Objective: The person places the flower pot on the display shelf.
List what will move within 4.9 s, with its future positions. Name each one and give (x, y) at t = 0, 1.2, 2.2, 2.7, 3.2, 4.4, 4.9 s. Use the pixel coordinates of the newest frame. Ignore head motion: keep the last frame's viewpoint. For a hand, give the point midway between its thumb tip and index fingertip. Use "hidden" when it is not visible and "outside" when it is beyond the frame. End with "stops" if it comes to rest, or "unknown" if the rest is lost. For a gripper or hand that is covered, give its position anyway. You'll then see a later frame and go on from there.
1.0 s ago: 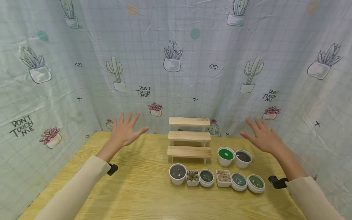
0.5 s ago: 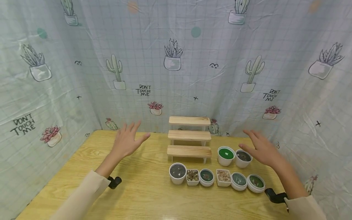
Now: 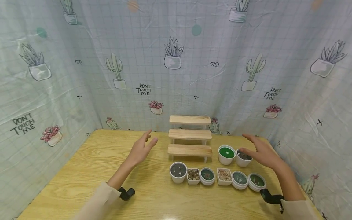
white round pot with dark gray filling: (244, 158) (244, 158) (244, 158) (244, 157) (246, 153) (238, 147) (228, 146)
left hand: (152, 134) (169, 145) (169, 149) stops
right hand: (241, 142) (244, 150) (240, 154) (241, 155) (243, 151) (235, 145) (226, 143)

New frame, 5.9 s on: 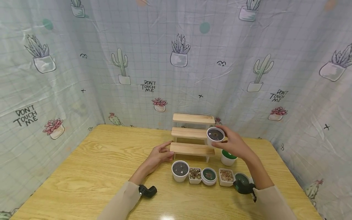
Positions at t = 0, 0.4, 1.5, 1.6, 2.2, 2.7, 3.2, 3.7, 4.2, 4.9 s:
white round pot with dark gray filling: (215, 136) (211, 133) (198, 121) (197, 120) (190, 114) (187, 111) (185, 110) (183, 111) stops
right hand: (212, 135) (208, 131) (195, 119) (194, 118) (188, 111) (185, 109) (184, 109) (182, 109) stops

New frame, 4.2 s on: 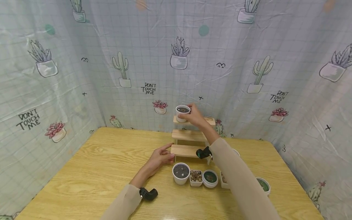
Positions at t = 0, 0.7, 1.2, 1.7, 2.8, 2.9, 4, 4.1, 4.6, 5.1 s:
right hand: (182, 111) (181, 112) (185, 113) (197, 117) (228, 140) (229, 140) (230, 146) (230, 147) (229, 150) (227, 152)

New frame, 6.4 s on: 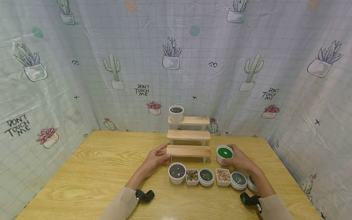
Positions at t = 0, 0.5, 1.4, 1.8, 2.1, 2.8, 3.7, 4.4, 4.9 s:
white round pot with bright green filling: (225, 155) (224, 153) (223, 151) (222, 149) (222, 148) (214, 143) (207, 137) (202, 129) (200, 123)
right hand: (223, 154) (223, 152) (221, 149) (220, 146) (219, 145) (212, 141) (205, 135) (199, 128) (197, 121)

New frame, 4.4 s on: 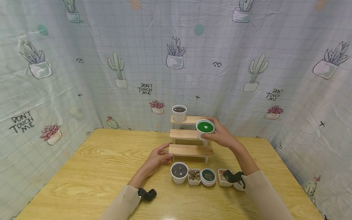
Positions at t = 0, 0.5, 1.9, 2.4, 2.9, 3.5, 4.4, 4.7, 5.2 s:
white round pot with bright green filling: (205, 129) (203, 123) (202, 114) stops
right hand: (203, 128) (201, 121) (200, 111) (200, 110) (201, 111) (202, 112) (212, 120) (218, 126) (229, 139)

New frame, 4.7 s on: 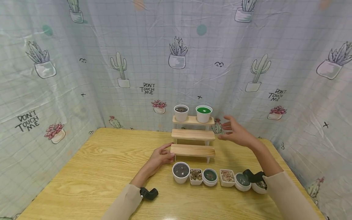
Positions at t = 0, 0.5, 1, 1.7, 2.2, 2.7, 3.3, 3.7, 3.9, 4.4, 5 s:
right hand: (220, 126) (231, 139) (241, 154) (247, 166) (253, 171) (257, 177) (257, 180) (257, 183) (258, 183) (258, 182) (258, 178)

